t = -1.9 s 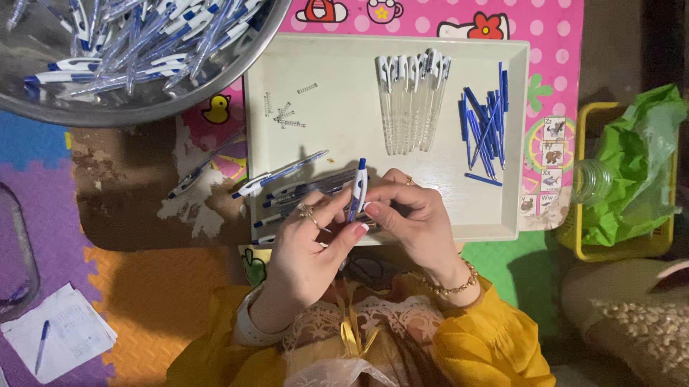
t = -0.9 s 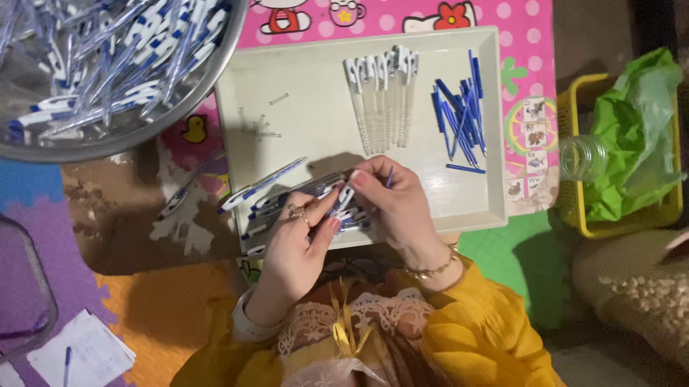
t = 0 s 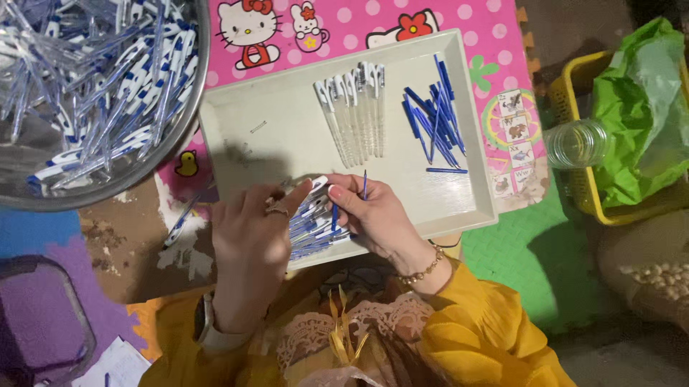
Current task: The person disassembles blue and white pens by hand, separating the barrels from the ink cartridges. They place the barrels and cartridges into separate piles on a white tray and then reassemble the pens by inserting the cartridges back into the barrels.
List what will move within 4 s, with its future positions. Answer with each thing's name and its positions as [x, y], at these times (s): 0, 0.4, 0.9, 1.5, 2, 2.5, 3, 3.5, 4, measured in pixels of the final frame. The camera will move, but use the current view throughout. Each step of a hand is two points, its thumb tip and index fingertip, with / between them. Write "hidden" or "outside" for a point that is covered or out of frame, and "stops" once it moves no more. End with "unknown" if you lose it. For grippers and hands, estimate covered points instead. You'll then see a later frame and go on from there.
blue and white pen with clear barrel: [306, 196] [307, 191] [296, 194] [284, 198] [293, 156] [239, 140] [326, 118] stops
thin blue ink cartridge: [365, 184] [373, 185] [383, 187] [394, 173] [412, 167] [440, 163] [448, 144] [443, 172] [425, 177]
thin blue ink cartridge: hidden hidden hidden [334, 179] [345, 171] [379, 170] hidden hidden hidden
blue pen plunger: [335, 215] [338, 209] [350, 206] [356, 187] [366, 181] [398, 180] [442, 162] [389, 161] [389, 161]
left hand: [291, 199]/[304, 188] [300, 212]/[305, 181] [285, 186]/[287, 181] [284, 209]/[290, 196] [290, 186]/[294, 171] [254, 166]/[251, 149] [336, 154]/[322, 118] [331, 151]/[324, 112] [289, 206]/[278, 209]
right hand: [331, 189]/[325, 185] [335, 182]/[328, 170] [349, 187]/[345, 178] [363, 160]/[359, 165] [383, 152]/[375, 156] [412, 147]/[402, 154] [435, 143]/[442, 130] [431, 175]/[432, 152] [411, 172]/[409, 157]

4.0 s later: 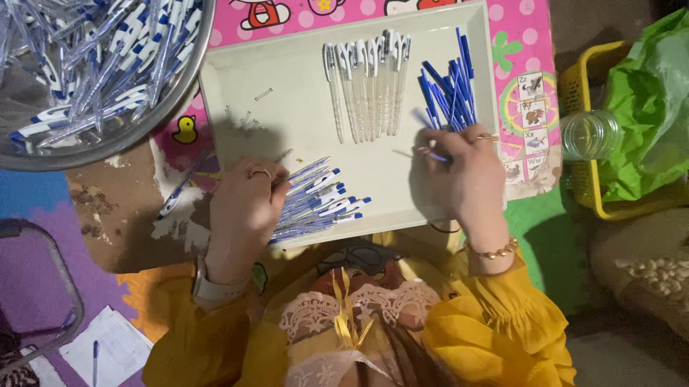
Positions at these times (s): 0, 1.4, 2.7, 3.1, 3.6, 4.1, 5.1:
blue and white pen with clear barrel: hidden [330, 177] [328, 173] [320, 178] [295, 203] [291, 177] [263, 169]
thin blue ink cartridge: [435, 156] [345, 177] [387, 157] [383, 139] [447, 109] [362, 161] [367, 166]
blue pen plunger: hidden hidden hidden [334, 151] [389, 109] [328, 192] [338, 195]
left hand: [292, 180]/[280, 182] [333, 187]/[337, 171] [320, 194]/[320, 169] [301, 198]/[313, 227] [294, 205]/[312, 211] [291, 176]/[276, 184] [261, 172]/[254, 178]
right hand: [420, 151]/[420, 134] [352, 183]/[345, 174] [345, 159]/[341, 152] [350, 132]/[344, 137] [407, 95]/[398, 95] [328, 170]/[319, 162] [328, 166]/[325, 158]

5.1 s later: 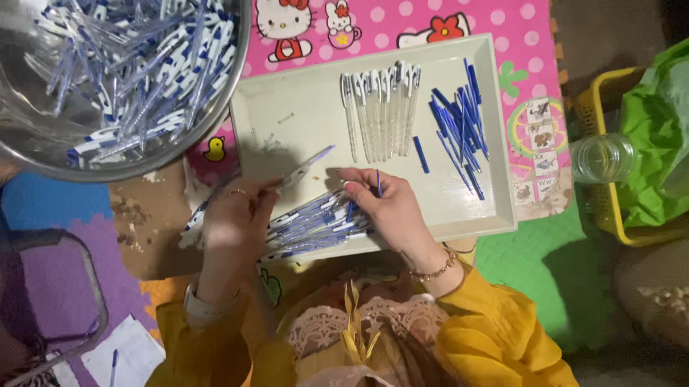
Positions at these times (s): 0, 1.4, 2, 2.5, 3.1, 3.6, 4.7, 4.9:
blue and white pen with clear barrel: [282, 185] [313, 154] [347, 107] [344, 118] stops
blue and white pen with clear barrel: [269, 190] [269, 190] [269, 190] [264, 197] [324, 180] [338, 188] [329, 217] [331, 217]
thin blue ink cartridge: [378, 184] hidden [450, 132] [408, 203] [371, 221] [364, 183] [355, 214] [359, 207]
blue pen plunger: [350, 210] [462, 166] [442, 105] [437, 114] stops
left hand: [280, 188]/[273, 193] [301, 186]/[318, 165] [348, 139]/[345, 104] [275, 199]/[253, 211] [336, 193]/[298, 147] [336, 202]/[327, 161] [339, 228]/[338, 179] [339, 229]/[340, 182]
right hand: [342, 183]/[339, 176] [433, 165]/[445, 166] [444, 138]/[460, 131] [380, 204]/[383, 186] [347, 218]/[350, 206] [371, 191]/[360, 183] [356, 203]/[348, 202] [359, 203]/[350, 203]

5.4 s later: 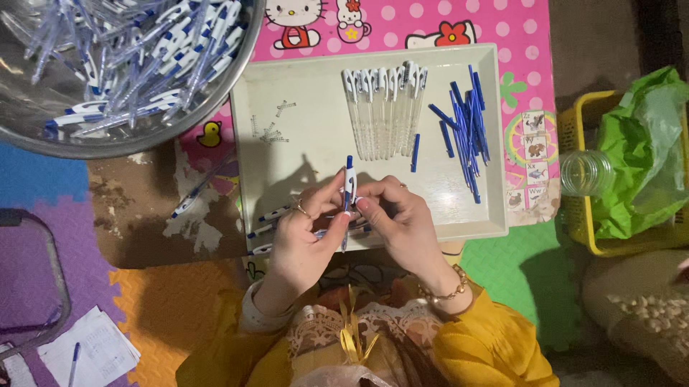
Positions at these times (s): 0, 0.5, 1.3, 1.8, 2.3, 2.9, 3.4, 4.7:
blue and white pen with clear barrel: [349, 196] [340, 197] [306, 184] [315, 184] [277, 186] [268, 139] [271, 154] [348, 114]
thin blue ink cartridge: [379, 186] [390, 171] [369, 176] [361, 174] [392, 163] [421, 171] [529, 170] hidden
thin blue ink cartridge: hidden hidden hidden hidden [331, 170] [355, 167] [448, 181] hidden
blue pen plunger: hidden hidden [340, 186] [336, 187] [370, 166] [400, 168] [505, 162] hidden
left hand: [341, 217]/[337, 173] [326, 212]/[333, 187] [294, 191]/[301, 174] [301, 187]/[300, 187] [258, 194]/[270, 170] [258, 155]/[259, 142] [264, 166]/[263, 145] [325, 199]/[322, 190]
right hand: [358, 202]/[352, 195] [355, 162]/[348, 173] [339, 169]/[335, 173] [330, 177]/[330, 184] [358, 158]/[360, 173] [395, 158]/[397, 167] [494, 153]/[496, 163] [418, 173]/[417, 167]

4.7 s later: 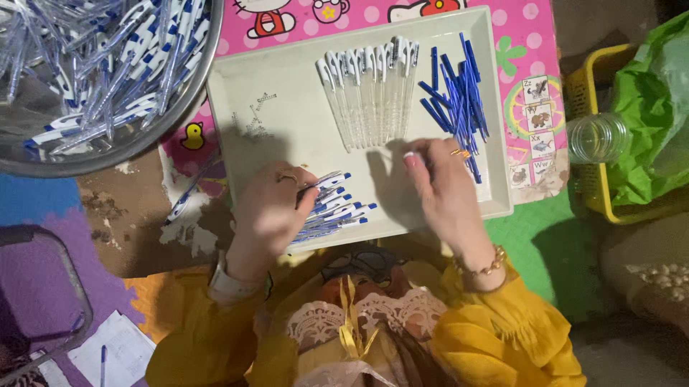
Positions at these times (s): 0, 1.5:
blue and white pen with clear barrel: [314, 185] [332, 189]
left hand: [317, 191]/[313, 182] [331, 197]/[330, 169]
right hand: [410, 157]/[409, 150] [347, 191]/[345, 179]

